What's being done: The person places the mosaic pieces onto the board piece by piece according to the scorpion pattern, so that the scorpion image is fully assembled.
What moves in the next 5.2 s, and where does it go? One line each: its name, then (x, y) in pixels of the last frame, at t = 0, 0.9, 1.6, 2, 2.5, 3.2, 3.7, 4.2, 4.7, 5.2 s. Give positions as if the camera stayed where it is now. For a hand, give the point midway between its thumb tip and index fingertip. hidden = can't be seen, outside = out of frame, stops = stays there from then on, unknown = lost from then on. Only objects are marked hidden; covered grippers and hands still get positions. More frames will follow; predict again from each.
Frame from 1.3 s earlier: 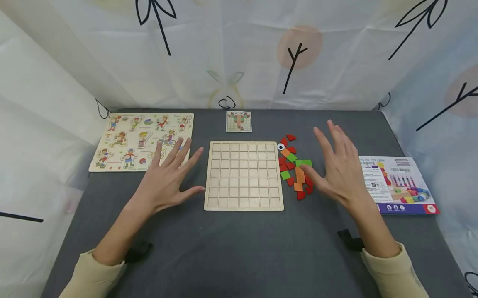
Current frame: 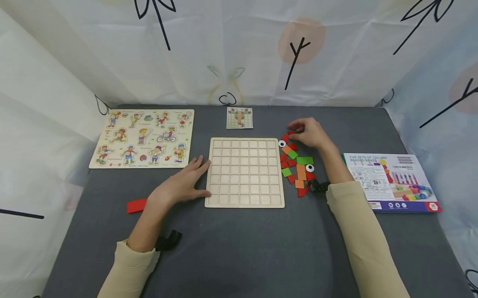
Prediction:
red quarter-circle tile: (291, 133) (294, 132) (290, 136) (284, 142) (276, 148) (273, 150) stops
right hand: (289, 131) (291, 133) (287, 138) (281, 143) (275, 149) (274, 147) (272, 148) stops

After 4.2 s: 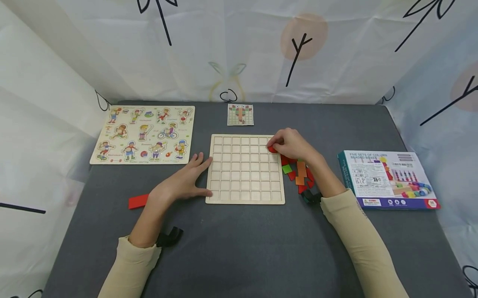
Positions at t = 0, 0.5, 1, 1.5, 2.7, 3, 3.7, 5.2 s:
green square tile: (293, 152) (293, 152) (293, 152) (293, 152) (293, 152) (293, 152) (294, 151) (265, 148)
right hand: (270, 146) (269, 148) (270, 145) (273, 147) (288, 148) (291, 151) (294, 152) (265, 150)

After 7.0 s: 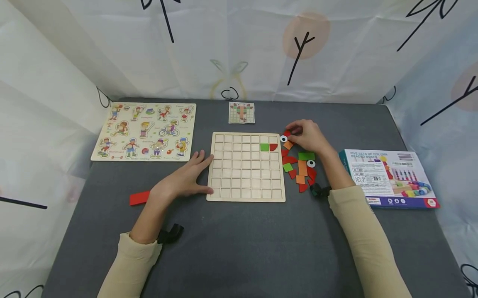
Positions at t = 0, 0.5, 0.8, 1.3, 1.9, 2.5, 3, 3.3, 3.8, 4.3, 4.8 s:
red quarter-circle tile: (287, 133) (287, 131) (286, 131) (287, 129) (288, 128) (283, 129) (269, 136) (266, 139) stops
right hand: (287, 132) (286, 130) (286, 131) (287, 130) (286, 129) (281, 131) (267, 139) (264, 140) (265, 139) (267, 139) (281, 139)

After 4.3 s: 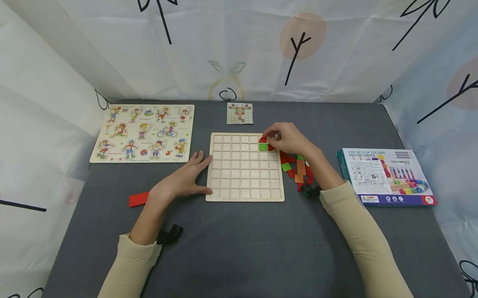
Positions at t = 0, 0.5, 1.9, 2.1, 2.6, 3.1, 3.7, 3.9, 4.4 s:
round white eye tile: (282, 138) (282, 138) (282, 135) (282, 134) (278, 133) (263, 135) (255, 138) stops
right hand: (266, 139) (279, 139) (281, 136) (282, 135) (277, 134) (261, 137) (253, 140) (252, 140) (256, 140)

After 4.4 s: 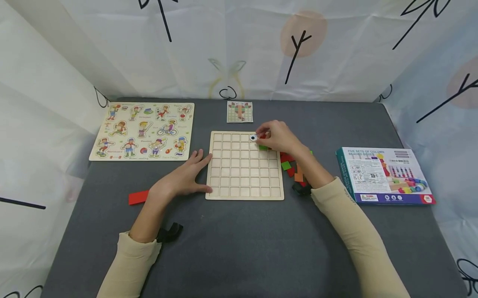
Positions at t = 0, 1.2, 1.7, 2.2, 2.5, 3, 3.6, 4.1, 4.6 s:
red quarter-circle tile: hidden (284, 150) (287, 147) (287, 148) (286, 148) (273, 147) (261, 144) (255, 143) (254, 146)
right hand: (256, 139) (281, 150) (285, 150) (286, 150) (284, 151) (270, 151) (257, 147) (254, 142) (251, 142)

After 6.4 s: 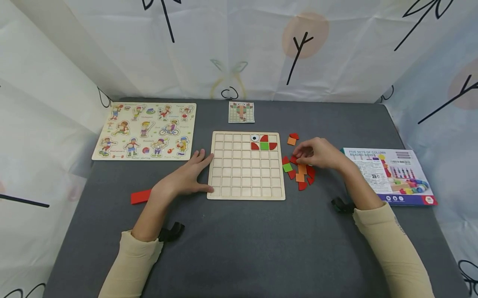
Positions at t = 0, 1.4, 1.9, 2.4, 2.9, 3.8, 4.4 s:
orange square tile: (302, 166) (297, 160) (276, 154) (252, 146) (246, 145) stops
right hand: (296, 159) (295, 162) (273, 156) (250, 148) (243, 147) (268, 138) (293, 135)

